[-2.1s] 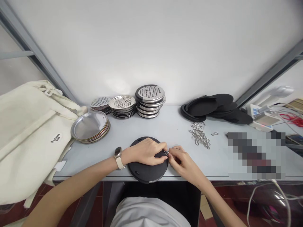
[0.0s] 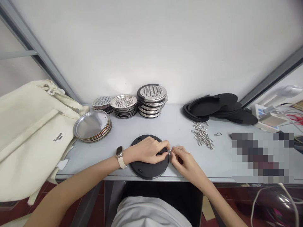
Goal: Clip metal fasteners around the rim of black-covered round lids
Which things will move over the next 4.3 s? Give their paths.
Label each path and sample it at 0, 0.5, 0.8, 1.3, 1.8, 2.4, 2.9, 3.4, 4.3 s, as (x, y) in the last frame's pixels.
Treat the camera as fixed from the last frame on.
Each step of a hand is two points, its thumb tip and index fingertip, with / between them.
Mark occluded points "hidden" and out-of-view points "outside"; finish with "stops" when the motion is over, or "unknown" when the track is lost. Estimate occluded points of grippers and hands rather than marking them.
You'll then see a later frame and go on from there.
left hand: (166, 154)/(168, 149) (166, 156)/(163, 152) (166, 156)/(162, 153) (166, 157)/(165, 151) (166, 156)/(164, 153) (164, 152)/(161, 148) (166, 158)/(165, 151) stops
right hand: (171, 154)/(178, 162) (169, 152)/(172, 160) (170, 153)/(175, 162) (170, 153)/(177, 162) (170, 153)/(176, 162) (171, 151)/(177, 161) (169, 153)/(176, 163) (170, 153)/(175, 163) (171, 155)/(178, 163)

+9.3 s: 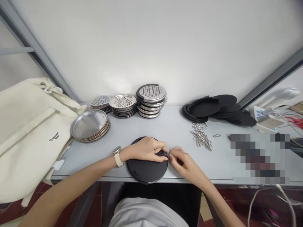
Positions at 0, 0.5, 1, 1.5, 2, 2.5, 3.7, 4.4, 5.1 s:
right hand: (170, 155)/(177, 165) (170, 155)/(178, 164) (168, 154)/(173, 164) (168, 155)/(175, 165) (169, 156)/(178, 165) (169, 157)/(177, 165) (171, 153)/(178, 164) (168, 152)/(171, 162) (168, 154)/(175, 163)

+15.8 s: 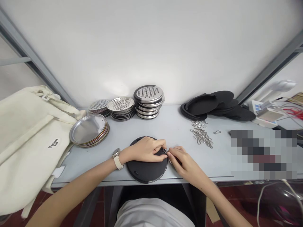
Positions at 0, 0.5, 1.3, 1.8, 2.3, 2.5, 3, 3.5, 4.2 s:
black-covered round lid: (147, 160) (147, 160) (147, 160) (147, 160) (147, 160) (147, 159) (146, 160) (147, 159) (155, 148)
small metal clip: (166, 151) (166, 153) (166, 153) (167, 153) (168, 151) (167, 150) (163, 150) (163, 149) (167, 137)
left hand: (165, 157)/(164, 152) (164, 158)/(163, 153) (165, 157)/(163, 152) (165, 157)/(164, 152) (165, 156)/(164, 152) (166, 156)/(165, 148) (148, 188)/(155, 154) (145, 183)/(157, 173) (167, 164)/(171, 157)
right hand: (169, 153)/(173, 164) (170, 156)/(175, 164) (170, 157)/(176, 164) (172, 157)/(175, 165) (172, 153)/(176, 162) (170, 154)/(171, 160) (169, 157)/(160, 150) (170, 158)/(161, 147) (167, 152)/(165, 136)

